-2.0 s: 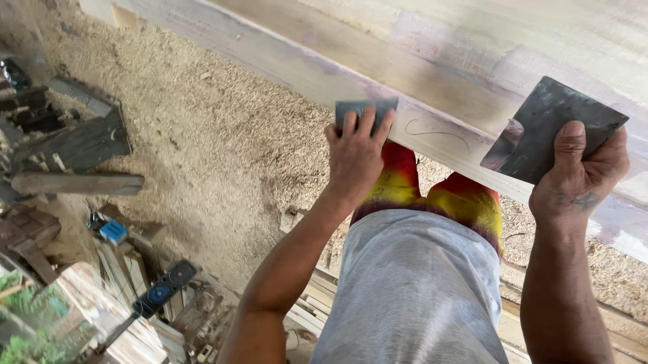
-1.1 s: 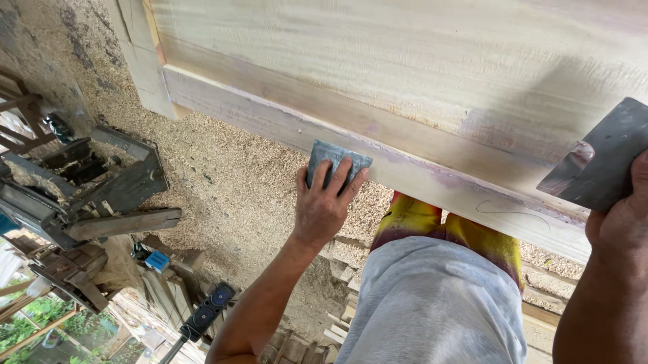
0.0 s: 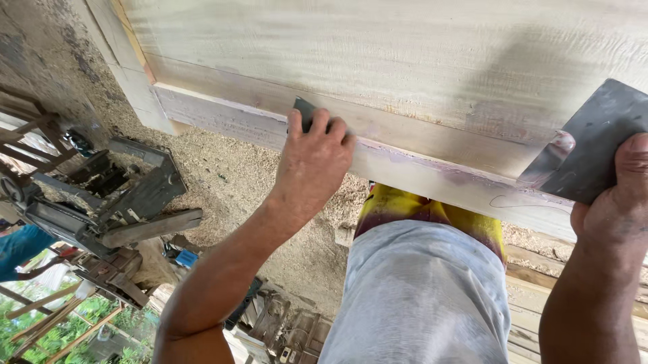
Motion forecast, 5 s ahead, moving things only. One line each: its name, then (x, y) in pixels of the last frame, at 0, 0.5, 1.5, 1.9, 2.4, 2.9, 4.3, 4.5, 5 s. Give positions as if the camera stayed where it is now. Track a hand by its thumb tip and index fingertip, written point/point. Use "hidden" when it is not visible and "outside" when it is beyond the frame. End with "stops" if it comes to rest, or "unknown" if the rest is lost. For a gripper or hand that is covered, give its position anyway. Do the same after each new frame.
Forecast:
dark metal putty scraper: (309, 116) (365, 155) hidden hidden hidden hidden (307, 139) (303, 130) (294, 106)
gray square metal putty scraper: (589, 145) (507, 144) (548, 156) (552, 154) (552, 154) (546, 146) (582, 155) stops
left hand: (339, 156)/(351, 141) (366, 183)/(392, 165) (380, 146)/(394, 149) (374, 144)/(394, 145) (379, 142)/(398, 147) (391, 151)/(394, 159) (315, 153)/(336, 138) (319, 132)/(340, 127) (315, 142)/(319, 135)
right hand: (635, 148)/(600, 133) (532, 133)/(527, 133) (566, 150)/(564, 147) (568, 150)/(566, 148) (568, 151)/(567, 152) (561, 141)/(561, 138) (617, 156)/(598, 137) stops

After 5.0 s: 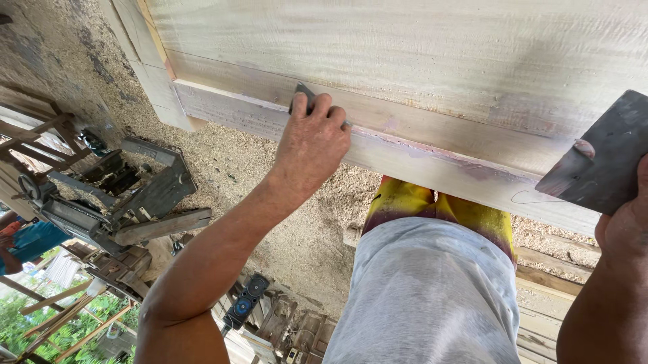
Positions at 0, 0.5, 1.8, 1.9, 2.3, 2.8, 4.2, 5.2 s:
dark metal putty scraper: (309, 102) hidden (353, 148) (368, 158) (438, 205) (463, 267) (534, 270) (557, 183)
gray square metal putty scraper: (602, 156) (574, 155) outside (625, 221) (514, 227) (513, 276) outside outside
left hand: (330, 139)/(333, 131) (288, 137)/(308, 115) (357, 184)/(363, 154) (391, 210)/(414, 189) (458, 249)/(486, 244) (446, 298)/(480, 303) (545, 273)/(566, 273) (540, 176)/(555, 184)
right hand: (645, 157)/(624, 133) (606, 147)/(582, 123) outside outside (550, 227)/(542, 220) (529, 283)/(520, 268) outside outside

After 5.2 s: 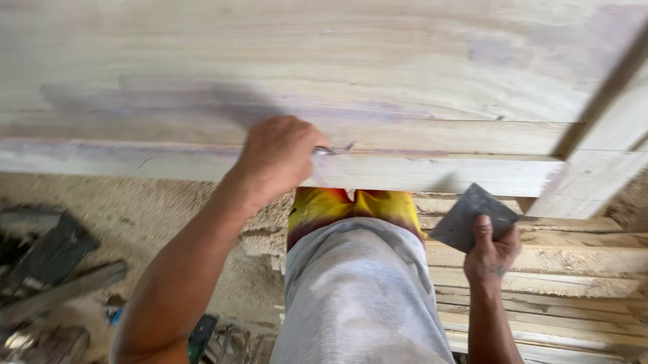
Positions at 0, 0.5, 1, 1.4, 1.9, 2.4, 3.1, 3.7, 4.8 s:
dark metal putty scraper: (323, 151) (392, 190) (357, 184) (310, 71) outside outside outside outside outside
gray square metal putty scraper: (473, 219) (435, 198) (474, 161) (336, 128) (432, 92) (418, 115) (417, 111) (427, 109) (433, 110)
left hand: (301, 150)/(326, 152) (382, 213)/(422, 199) (344, 213)/(374, 193) (304, 187)/(313, 161) outside outside outside outside outside
right hand: (485, 221)/(489, 216) (454, 197)/(449, 189) (486, 144)/(482, 118) (330, 106)/(326, 97) (452, 76)/(452, 67) (434, 102)/(433, 93) (434, 98)/(437, 87) (444, 96)/(445, 92) (455, 94)/(454, 83)

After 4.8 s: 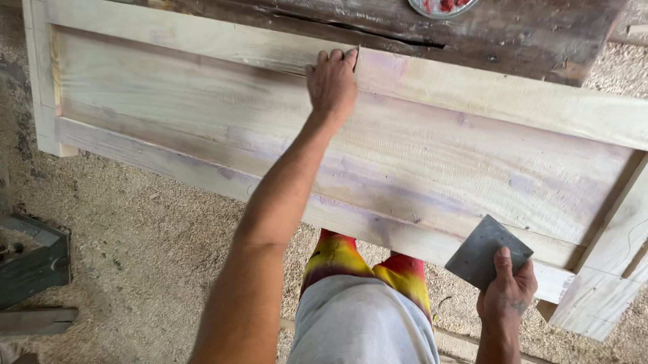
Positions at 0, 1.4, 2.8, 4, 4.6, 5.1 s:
dark metal putty scraper: (355, 59) (360, 187) (372, 65) (492, 275) (461, 312) (442, 354)
gray square metal putty scraper: (487, 254) (436, 206) (506, 260) (493, 263) (527, 307) (461, 322)
left hand: (345, 70)/(353, 58) (366, 181)/(368, 162) (369, 83)/(389, 65) (461, 284)/(500, 293) (474, 308)/(489, 276) (453, 358)/(457, 339)
right hand: (507, 250)/(505, 242) (435, 186)/(429, 188) (524, 257)/(521, 251) (506, 265)/(498, 250) (546, 295)/(528, 284) (475, 322)/(466, 310)

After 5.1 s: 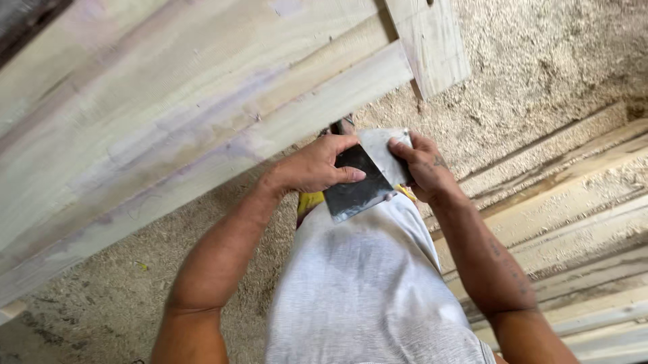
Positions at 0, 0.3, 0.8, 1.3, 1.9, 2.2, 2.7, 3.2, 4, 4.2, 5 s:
dark metal putty scraper: (356, 184) (347, 174) (450, 126) (395, 85) outside outside outside outside outside outside outside
gray square metal putty scraper: (386, 154) (470, 179) (598, 122) (610, 72) (590, 63) (599, 41) outside outside outside outside outside
left hand: (366, 179)/(361, 162) (344, 172)/(335, 154) (440, 124)/(429, 97) (383, 93)/(373, 83) outside outside outside outside outside outside outside
right hand: (392, 142)/(386, 141) (482, 166)/(484, 166) (600, 102)/(604, 105) (602, 57)/(605, 58) (585, 56)/(586, 63) (599, 39)/(601, 43) outside outside outside outside outside

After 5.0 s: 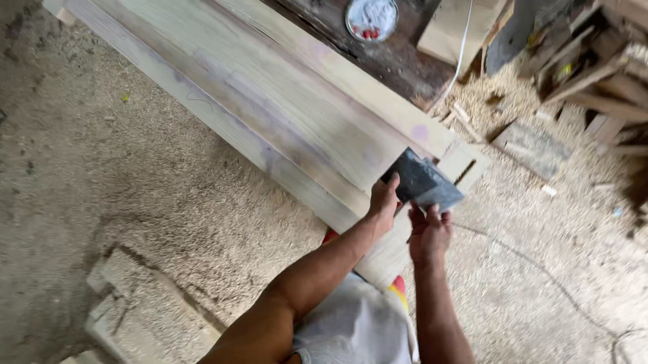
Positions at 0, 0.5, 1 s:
dark metal putty scraper: (413, 176) (341, 35) outside
gray square metal putty scraper: (440, 195) (344, 28) outside
left hand: (400, 175)/(401, 174) (331, 44)/(333, 43) (353, 7)/(359, 26)
right hand: (435, 205)/(436, 197) (437, 213)/(447, 214) (455, 275)/(450, 278)

